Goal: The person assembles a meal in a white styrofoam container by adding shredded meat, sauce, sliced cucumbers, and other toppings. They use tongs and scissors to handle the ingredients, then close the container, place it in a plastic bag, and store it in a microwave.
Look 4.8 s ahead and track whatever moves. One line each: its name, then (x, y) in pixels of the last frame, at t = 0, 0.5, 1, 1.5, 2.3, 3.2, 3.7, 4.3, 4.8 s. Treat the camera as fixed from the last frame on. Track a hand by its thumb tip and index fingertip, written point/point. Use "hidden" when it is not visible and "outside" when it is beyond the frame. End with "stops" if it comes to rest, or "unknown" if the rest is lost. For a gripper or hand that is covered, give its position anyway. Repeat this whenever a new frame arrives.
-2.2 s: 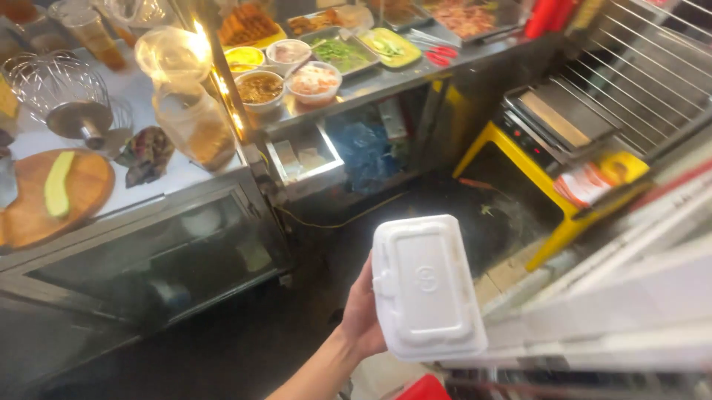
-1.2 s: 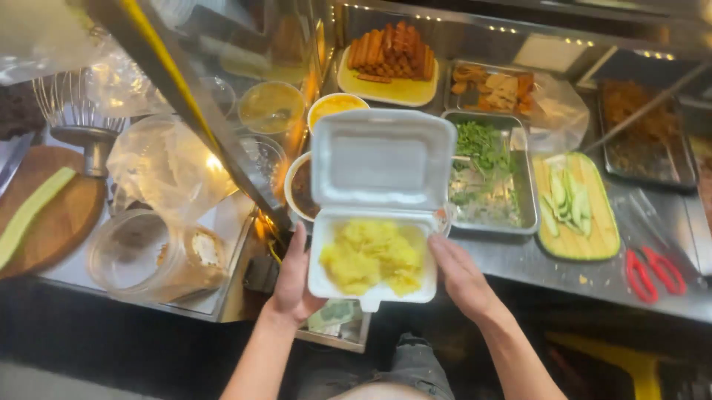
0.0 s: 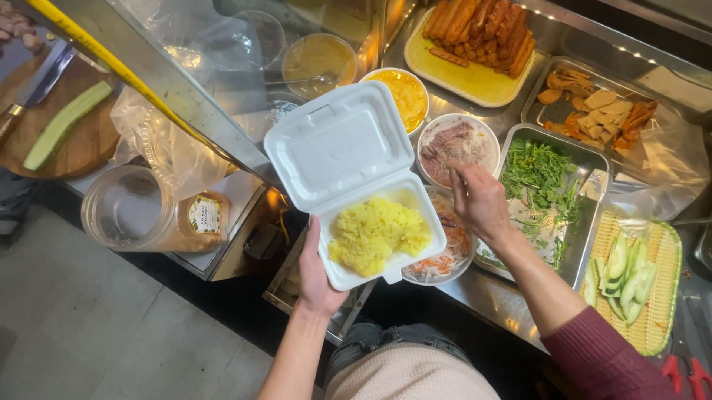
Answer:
white styrofoam clamshell container: (356, 189) (365, 157) (391, 121) (384, 122) (390, 156) (607, 280) outside outside outside
metal pâté spoon: (454, 167) (519, 179) (470, 245) (571, 189) (523, 231) (455, 160) stops
left hand: (310, 215)/(342, 199) (328, 189)/(359, 167) (353, 160)/(389, 137) (341, 189)/(387, 152) (349, 204)/(381, 168) (557, 265)/(557, 260) outside outside outside
right hand: (448, 176)/(443, 170) (539, 197)/(523, 187) (493, 285)/(491, 275) (612, 203)/(592, 193) (551, 285)/(552, 273) outside outside outside outside

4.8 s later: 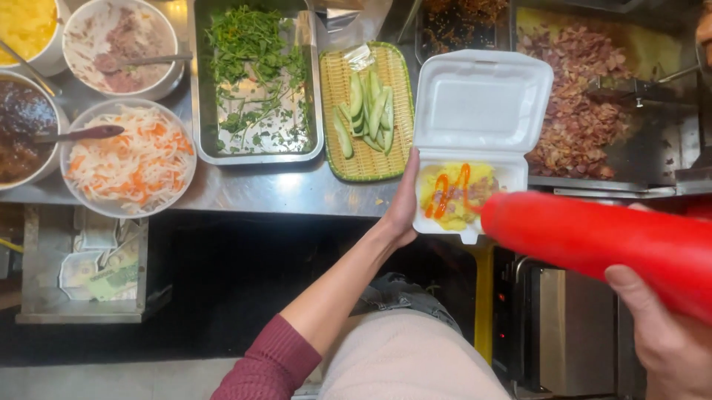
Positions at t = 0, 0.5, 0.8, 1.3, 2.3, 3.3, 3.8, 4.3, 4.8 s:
white styrofoam clamshell container: (478, 148) (471, 151) (493, 147) (574, 126) (395, 172) (483, 162) stops
red squeeze bottle: (606, 244) (632, 257) outside outside outside stops
red-handled scissors: hidden hidden hidden hidden (463, 194) (534, 236) (508, 258) (515, 274) (506, 275)
cucumber slice: hidden hidden hidden hidden hidden hidden (442, 159) (470, 194) (475, 200)
left hand: (413, 148)/(457, 156) (406, 146)/(458, 156) (429, 147)/(476, 155) (543, 115)/(558, 136) (337, 191)/(379, 175) (359, 120)/(362, 132) (425, 173)/(419, 174) (458, 203)/(453, 204) (459, 207)/(454, 207)
right hand: (629, 255)/(680, 240) (658, 278)/(687, 259) outside outside/(683, 221) (471, 222)/(477, 183) (531, 265)/(544, 233) (522, 272)/(492, 254) (530, 287)/(496, 277) (520, 284)/(488, 274)

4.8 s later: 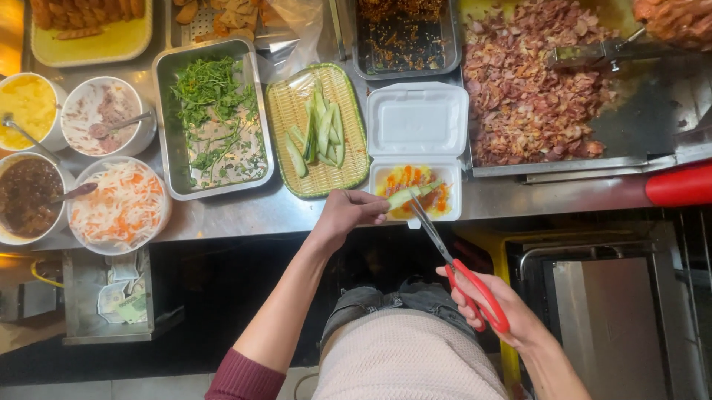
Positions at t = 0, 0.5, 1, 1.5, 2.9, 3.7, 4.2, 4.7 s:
white styrofoam clamshell container: (417, 154) (417, 154) (385, 151) (229, 189) (3, 318) (5, 250) outside (33, 152)
red-handled scissors: (454, 267) (488, 227) (463, 187) (394, 170) stops
metal tongs: (406, 136) (406, 136) (406, 136) (406, 136) (23, 269) outside outside (185, 35)
cucumber slice: (412, 194) (423, 195) (401, 193) (274, 208) (63, 307) (52, 239) (58, 240) (96, 164)
left hand: (388, 204)/(388, 204) (378, 187)/(360, 213) (337, 172)/(348, 171) (202, 237)/(240, 211) outside/(35, 327) outside/(38, 261) outside/(31, 250) (4, 208)/(64, 168)
right hand: (457, 275)/(434, 267) (469, 252)/(464, 231) (453, 190)/(462, 168) (431, 155)/(424, 140) (150, 224)/(134, 207) (107, 261)/(80, 229) (121, 242)/(87, 199) (251, 49)/(252, 28)

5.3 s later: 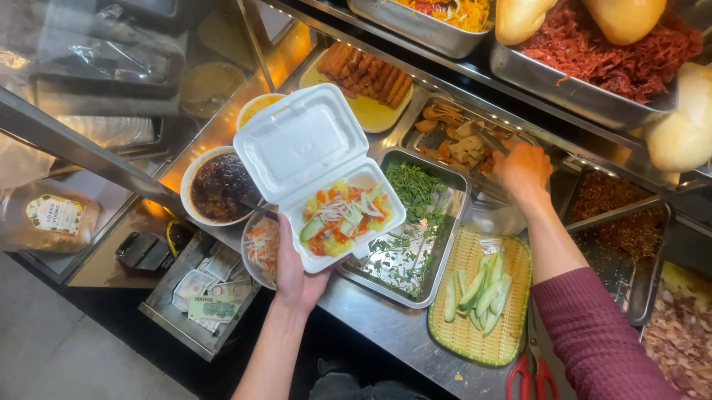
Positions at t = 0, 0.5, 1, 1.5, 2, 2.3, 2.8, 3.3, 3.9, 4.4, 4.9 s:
white styrofoam clamshell container: (320, 180) (348, 163) (309, 168) (381, 191) (540, 289) (621, 345) (632, 357) (696, 365) (706, 358) (700, 359) (693, 348)
metal tongs: (493, 146) (449, 211) (440, 139) (508, 260) outside outside outside outside outside outside outside
cucumber slice: (356, 216) (339, 216) (322, 217) (365, 251) hidden hidden hidden hidden hidden hidden hidden
pale pork roll slice: hidden (346, 218) (296, 200) (351, 221) (505, 313) (587, 371) (598, 380) (666, 385) (664, 381) hidden hidden
brownish pork roll slice: hidden hidden hidden (398, 243) (537, 338) (622, 393) outside outside outside outside outside
left hand: (275, 209)/(317, 199) (289, 179)/(327, 177) (256, 186)/(301, 177) (323, 192)/(365, 199) (489, 278)/(516, 289) (577, 336)/(590, 350) (589, 352)/(597, 365) (645, 353)/(665, 370) (645, 349)/(667, 364) (645, 350)/(666, 365) (637, 344)/(655, 357)
right hand: (493, 159)/(500, 150) (489, 231)/(471, 199) (444, 156)/(451, 142) (556, 281)/(536, 244) outside outside outside outside outside outside outside

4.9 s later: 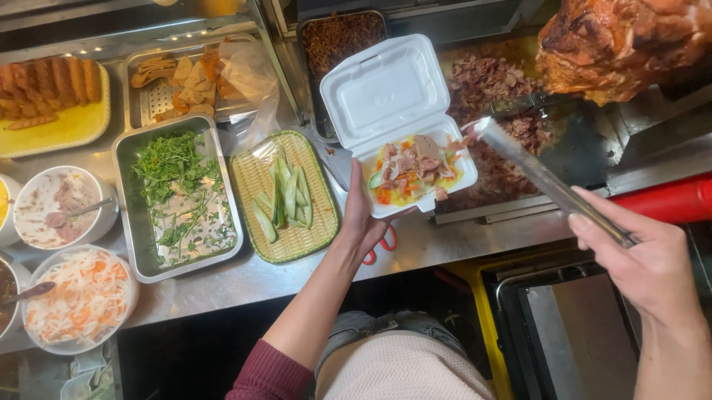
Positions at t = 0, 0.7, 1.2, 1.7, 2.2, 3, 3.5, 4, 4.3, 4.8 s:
white styrofoam clamshell container: (398, 129) (386, 130) (363, 138) (367, 145) (358, 163) outside outside outside outside outside
metal tongs: (554, 183) (494, 215) (505, 165) (523, 169) (500, 195) outside outside outside outside outside
brownish pork roll slice: (428, 150) (417, 148) (392, 153) (396, 162) (384, 184) outside outside outside outside hidden
left hand: (356, 159)/(394, 154) (345, 160)/(387, 154) (328, 168)/(362, 160) (328, 174)/(363, 166) (312, 202)/(352, 184) outside outside outside outside outside
right hand: (567, 228)/(574, 191) (519, 244)/(522, 209) (518, 188)/(524, 165) (541, 190)/(541, 168) (537, 214)/(520, 173) outside outside outside outside outside

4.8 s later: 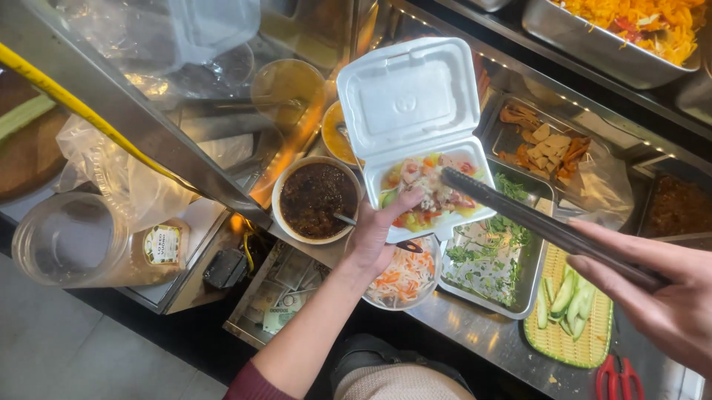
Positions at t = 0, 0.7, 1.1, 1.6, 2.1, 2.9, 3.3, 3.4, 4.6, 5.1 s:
white styrofoam clamshell container: (418, 143) (396, 148) (388, 143) (448, 157) (551, 253) (645, 310) (653, 317) (653, 319) (655, 305) (662, 304)
metal tongs: (551, 228) outside outside (601, 223) outside outside (711, 264) (711, 270) outside outside
left hand: (419, 197)/(412, 169) (383, 190)/(389, 163) (370, 180)/(385, 167) (432, 212)/(424, 178) (529, 288)/(526, 266) (653, 359)/(610, 318) (661, 368)/(619, 326) (658, 368)/(619, 328) (663, 363)/(628, 315) (673, 367)/(629, 312)
right hand: (575, 266)/(572, 219) outside outside (644, 261)/(642, 215) outside outside outside outside outside outside

